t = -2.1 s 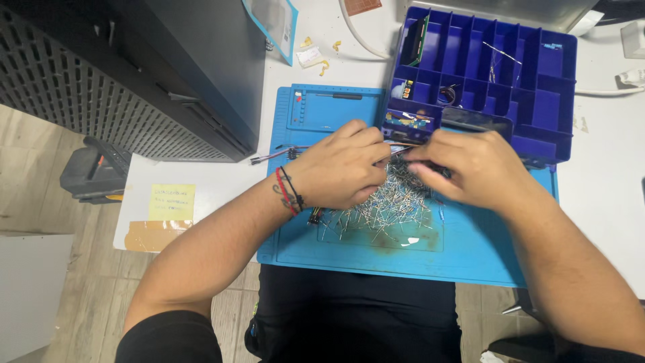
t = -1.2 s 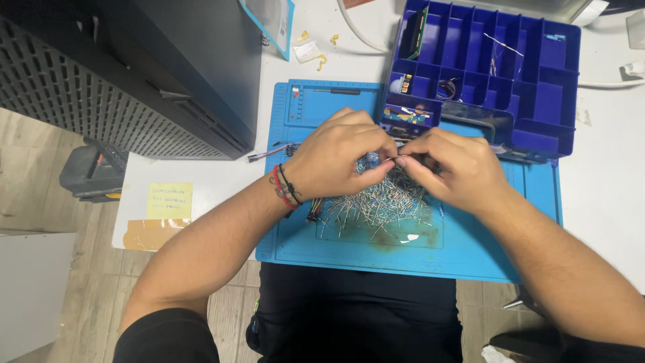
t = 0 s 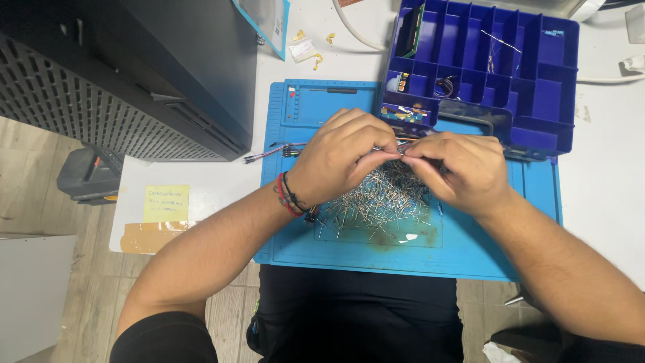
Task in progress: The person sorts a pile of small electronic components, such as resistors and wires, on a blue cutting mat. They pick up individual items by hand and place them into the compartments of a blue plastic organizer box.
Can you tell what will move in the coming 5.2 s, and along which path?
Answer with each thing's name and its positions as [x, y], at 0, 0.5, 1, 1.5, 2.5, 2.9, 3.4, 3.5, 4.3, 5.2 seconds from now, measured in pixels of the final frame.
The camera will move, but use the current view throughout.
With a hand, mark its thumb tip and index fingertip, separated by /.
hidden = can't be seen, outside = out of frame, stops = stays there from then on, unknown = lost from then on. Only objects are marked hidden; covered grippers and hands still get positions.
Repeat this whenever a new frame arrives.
left hand: [396, 153]/[395, 150] [400, 161]/[400, 160] [402, 160]/[398, 161] [400, 159]/[410, 157] [406, 169]/[411, 154] [400, 158]/[407, 159] [401, 162]/[408, 157] [400, 159]/[407, 157] [397, 159]/[401, 160] [400, 163]/[403, 160]

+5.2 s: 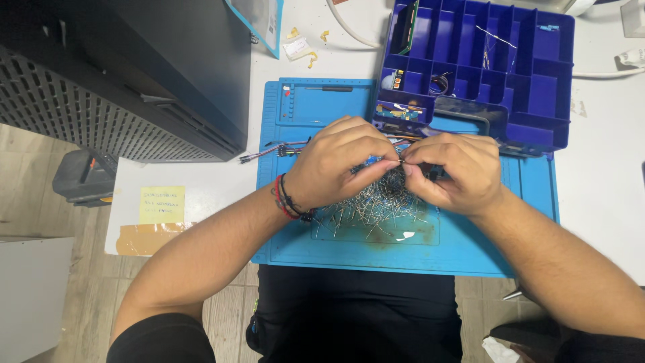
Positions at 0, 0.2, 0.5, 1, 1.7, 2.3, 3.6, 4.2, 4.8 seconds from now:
thin resistor with silver leads: [401, 161] [401, 159] [403, 160] [404, 150] [531, 34] [529, 47] hidden hidden hidden
left hand: [395, 161]/[398, 158] [395, 160]/[398, 156] [394, 161]/[397, 159] [393, 151]/[396, 136] [391, 143]/[388, 133] [392, 144]/[389, 134] [376, 167]/[354, 165] [379, 169]/[370, 163] [396, 162]/[398, 158]
right hand: [400, 161]/[408, 160] [403, 159]/[409, 160] [403, 157]/[411, 158] [412, 147]/[420, 149] [548, 50]/[555, 43] [555, 66]/[562, 61] [440, 126]/[440, 118] [407, 164]/[405, 155] [402, 167]/[404, 165]

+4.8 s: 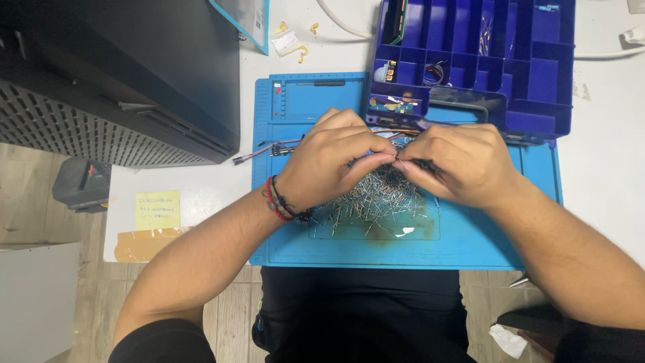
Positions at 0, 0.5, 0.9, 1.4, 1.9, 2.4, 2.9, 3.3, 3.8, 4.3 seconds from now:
small resistor with silver leads: [395, 159] [392, 164] [392, 160] [400, 150] [396, 159] [394, 149] [398, 156] [450, 65] [507, 14] hidden
left hand: [390, 157]/[392, 153] [390, 159]/[392, 156] [389, 160]/[385, 155] [385, 155]/[387, 151] [390, 158]/[391, 153] [387, 152]/[389, 149] [389, 154]/[391, 151] [374, 130]/[378, 109] [393, 161]/[390, 153] [363, 165]/[351, 158]
right hand: [397, 162]/[399, 160] [397, 164]/[400, 163] [401, 162]/[403, 160] [406, 154]/[408, 143] [397, 159]/[398, 158] [391, 157]/[397, 138] [395, 162]/[402, 160] [466, 84]/[471, 96] [516, 36]/[518, 42] [458, 92]/[460, 70]

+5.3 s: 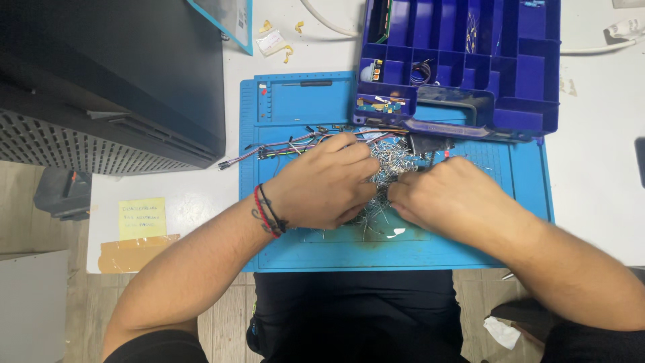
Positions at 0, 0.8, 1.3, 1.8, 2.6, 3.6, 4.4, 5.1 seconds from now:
blue resistor: hidden hidden [385, 171] [382, 152] [382, 161] [381, 145] [506, 18] [501, 32]
left hand: [367, 200]/[362, 188] [380, 235]/[350, 214] [383, 175]/[379, 167] [370, 147]/[364, 147] [379, 162]/[378, 158] [378, 158]/[382, 146] [387, 170]/[383, 159] [384, 195]/[374, 181]
right hand: [405, 204]/[409, 200] [388, 195]/[401, 189] [388, 168]/[403, 170] [389, 168]/[409, 163] [387, 162]/[390, 158] [375, 164]/[379, 127] [489, 53]/outside [505, 43]/[524, 0]

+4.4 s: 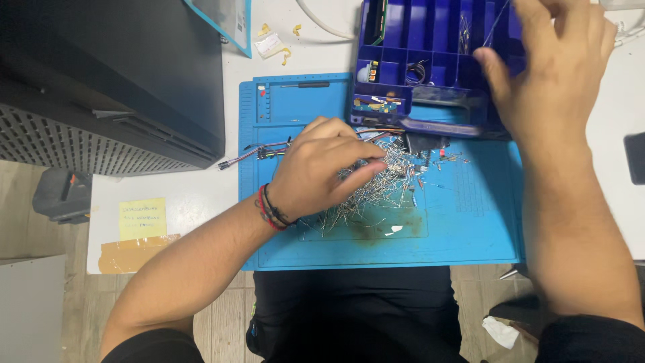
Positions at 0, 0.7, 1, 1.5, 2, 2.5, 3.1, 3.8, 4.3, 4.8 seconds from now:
blue resistor: [497, 21] [492, 34] [490, 39] [487, 47] stops
left hand: [385, 168]/[380, 157] [381, 194]/[371, 180] [371, 209]/[369, 187] [369, 191]/[368, 187] [371, 193]/[367, 187] [368, 192]/[369, 191] [368, 193]/[369, 188] [373, 206]/[373, 186] [379, 228]/[392, 198] [385, 230]/[380, 193]
right hand: [481, 55]/outside [496, 45]/[513, 4] [466, 68]/[464, 57] [417, 162]/[425, 160] [447, 183]/[459, 189] [420, 194]/[413, 196] [420, 180]/[423, 175] [440, 94]/[454, 93] [443, 200]/[448, 195] [425, 183]/[432, 177]

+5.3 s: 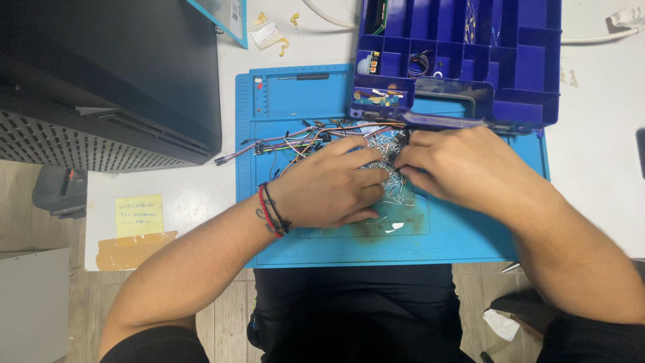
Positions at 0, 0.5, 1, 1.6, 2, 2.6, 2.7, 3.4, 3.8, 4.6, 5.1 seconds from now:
small black three-legged component: hidden hidden hidden hidden hidden hidden hidden [417, 128] [397, 135] [474, 63] [468, 64]
left hand: [378, 219]/[370, 192] [393, 192]/[388, 162] [389, 174]/[382, 154] [361, 151]/[354, 152] [366, 149]/[354, 151] [369, 154]/[358, 154] [371, 153]/[361, 154] [371, 154]/[360, 156] [377, 159]/[370, 156] [383, 162]/[378, 162] [382, 157]/[377, 152]
right hand: [405, 170]/[404, 164] [408, 164]/[405, 160] [398, 159]/[395, 158] [415, 149]/[403, 130] [414, 157]/[421, 154] [415, 135]/[393, 124] [416, 135]/[397, 127] [432, 116]/[435, 120] [409, 138]/[405, 132] [484, 63]/[484, 58] [390, 162]/[396, 144]

